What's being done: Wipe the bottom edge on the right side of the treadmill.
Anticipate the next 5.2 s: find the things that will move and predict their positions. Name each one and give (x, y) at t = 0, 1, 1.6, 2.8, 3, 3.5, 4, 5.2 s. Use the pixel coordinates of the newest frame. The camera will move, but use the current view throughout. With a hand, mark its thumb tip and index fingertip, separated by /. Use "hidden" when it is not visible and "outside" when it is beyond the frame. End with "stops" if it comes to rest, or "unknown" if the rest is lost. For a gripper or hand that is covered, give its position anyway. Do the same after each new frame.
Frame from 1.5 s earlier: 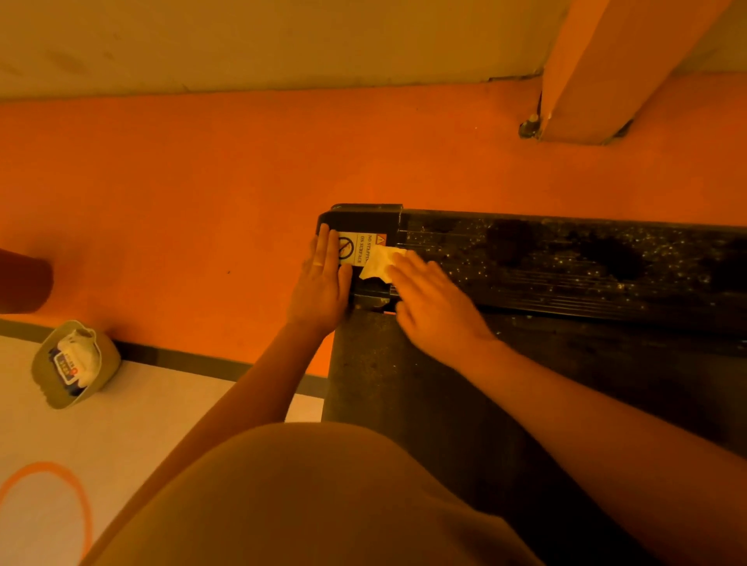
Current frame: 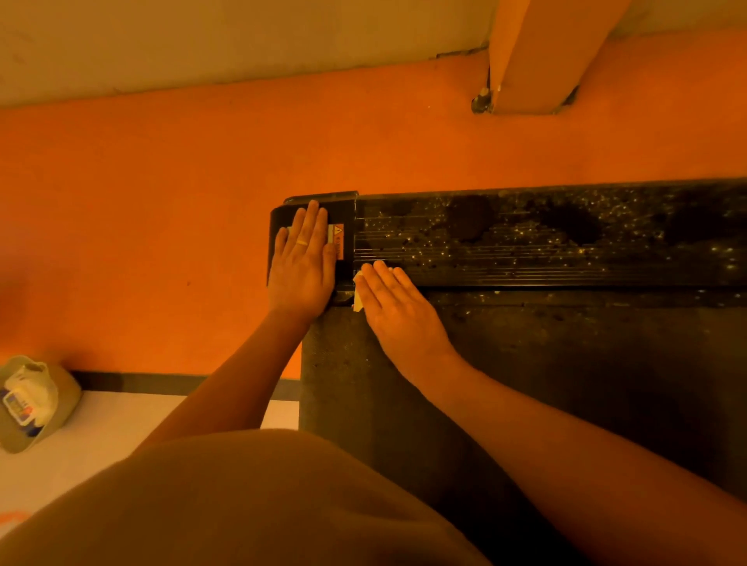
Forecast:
small folded white wipe: (365, 288) (462, 286) (511, 286) (387, 274) (425, 276) (475, 274) (408, 277) (444, 264)
right hand: (376, 310)/(363, 267) (486, 317)/(466, 266) (530, 332)/(521, 271) (374, 313)/(377, 258) (417, 314)/(417, 264) (460, 315)/(468, 262) (393, 321)/(397, 267) (426, 310)/(435, 249)

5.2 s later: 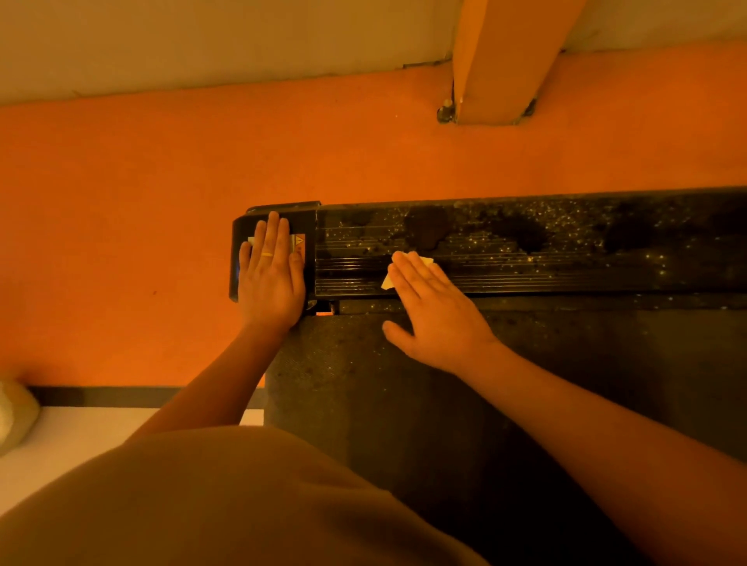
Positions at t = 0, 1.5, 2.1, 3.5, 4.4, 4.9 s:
small folded white wipe: (402, 273) (378, 266) (420, 264) (378, 257) (483, 259) (327, 255)
right hand: (384, 318)/(393, 258) (370, 301)/(369, 258) (405, 296)/(411, 253) (370, 281)/(367, 245) (478, 277)/(479, 250) (320, 278)/(318, 240)

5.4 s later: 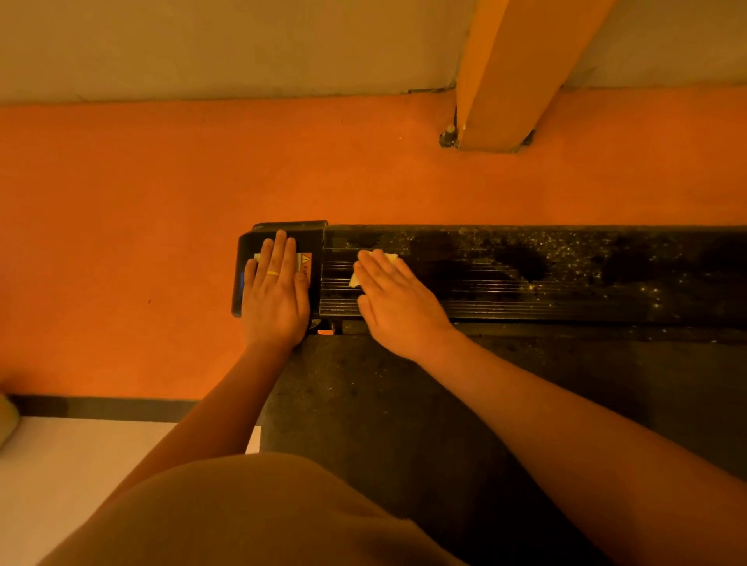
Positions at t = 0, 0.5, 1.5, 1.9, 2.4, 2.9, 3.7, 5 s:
small folded white wipe: (369, 268) (456, 271) (333, 257) (394, 258) (494, 262) (338, 251) (434, 246) (492, 309)
left hand: (299, 270)/(287, 241) (298, 269)/(286, 239) (299, 269)/(287, 241) (297, 270)/(286, 240) (297, 270)/(286, 239) (299, 269)/(286, 240) (300, 268)/(287, 240) (439, 271)/(421, 234)
right hand: (361, 292)/(361, 254) (453, 293)/(450, 259) (322, 276)/(319, 241) (388, 281)/(385, 247) (491, 283)/(487, 249) (330, 274)/(329, 236) (427, 273)/(424, 234) (506, 338)/(485, 292)

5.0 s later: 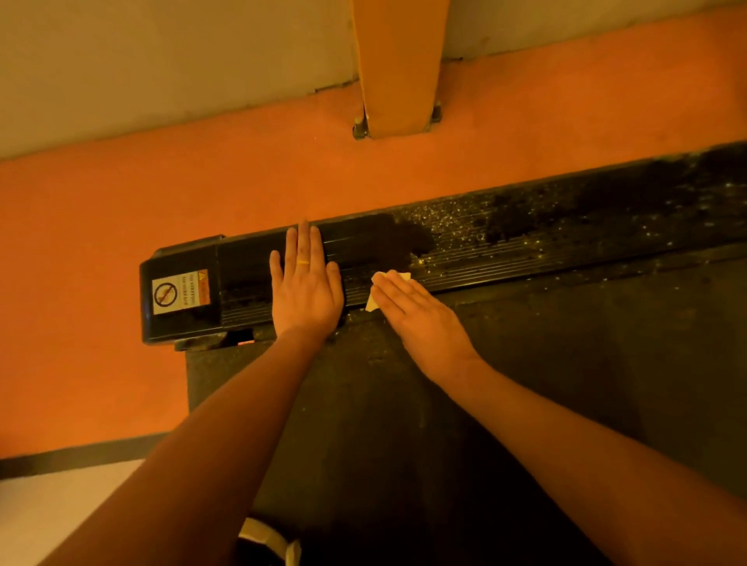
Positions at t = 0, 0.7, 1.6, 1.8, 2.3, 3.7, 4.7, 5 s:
small folded white wipe: (384, 289) (423, 296) (480, 285) (543, 268) (398, 290) (487, 275) (476, 268) (453, 271)
right hand: (403, 314)/(373, 275) (439, 318)/(414, 274) (496, 313)/(484, 263) (552, 302)/(552, 248) (410, 318)/(392, 271) (457, 289)/(488, 259) (459, 284)/(476, 251) (441, 289)/(456, 253)

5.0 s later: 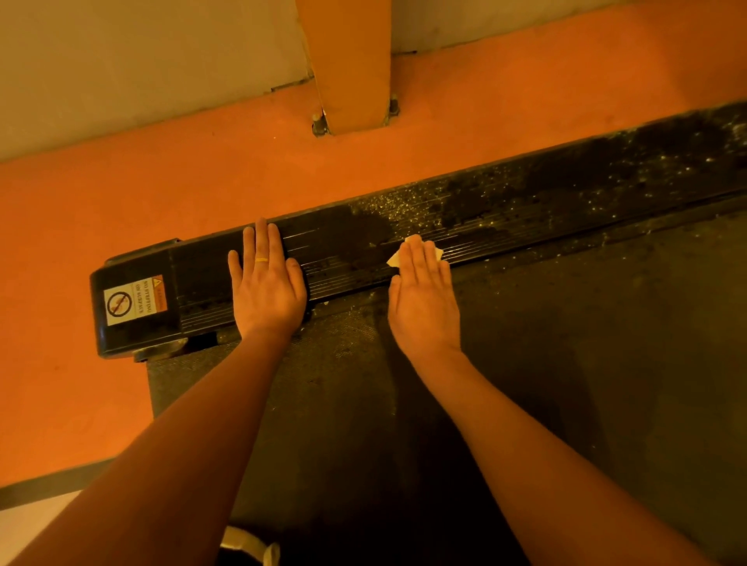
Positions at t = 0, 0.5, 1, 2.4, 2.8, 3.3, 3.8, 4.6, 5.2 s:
small folded white wipe: (412, 257) (482, 238) (353, 263) (443, 239) (444, 235) (400, 233) (451, 223) (393, 245) (412, 222)
right hand: (401, 275)/(414, 239) (466, 252)/(485, 222) (340, 286)/(349, 245) (428, 258)/(443, 224) (426, 256)/(445, 223) (391, 256)/(397, 219) (436, 240)/(450, 208) (380, 264)/(390, 229) (396, 240)/(411, 207)

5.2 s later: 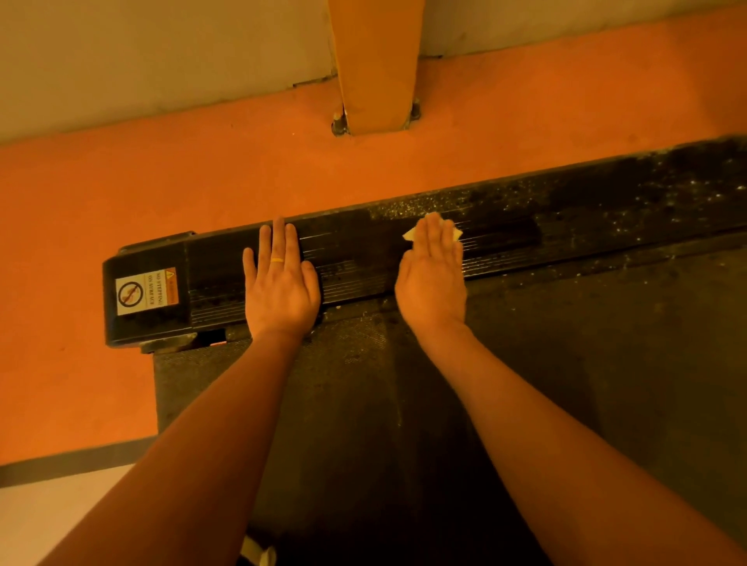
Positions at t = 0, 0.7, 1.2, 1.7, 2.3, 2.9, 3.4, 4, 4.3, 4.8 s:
small folded white wipe: (431, 232) (483, 224) (362, 234) (400, 224) (475, 211) (356, 226) (405, 216) (472, 211) (479, 240) (490, 259)
left hand: (305, 260)/(284, 226) (305, 260)/(285, 225) (303, 260)/(283, 226) (305, 260)/(285, 226) (306, 260)/(285, 225) (304, 261)/(284, 226) (305, 261)/(285, 227) (306, 262)/(285, 229) (308, 261)/(285, 228) (403, 244)/(385, 206)
right hand: (414, 249)/(430, 216) (467, 239)/(484, 209) (348, 256)/(359, 220) (386, 245)/(396, 208) (459, 228)/(476, 196) (344, 251)/(348, 214) (401, 244)/(398, 206) (463, 238)/(464, 199) (469, 274)/(469, 230) (503, 274)/(485, 233)

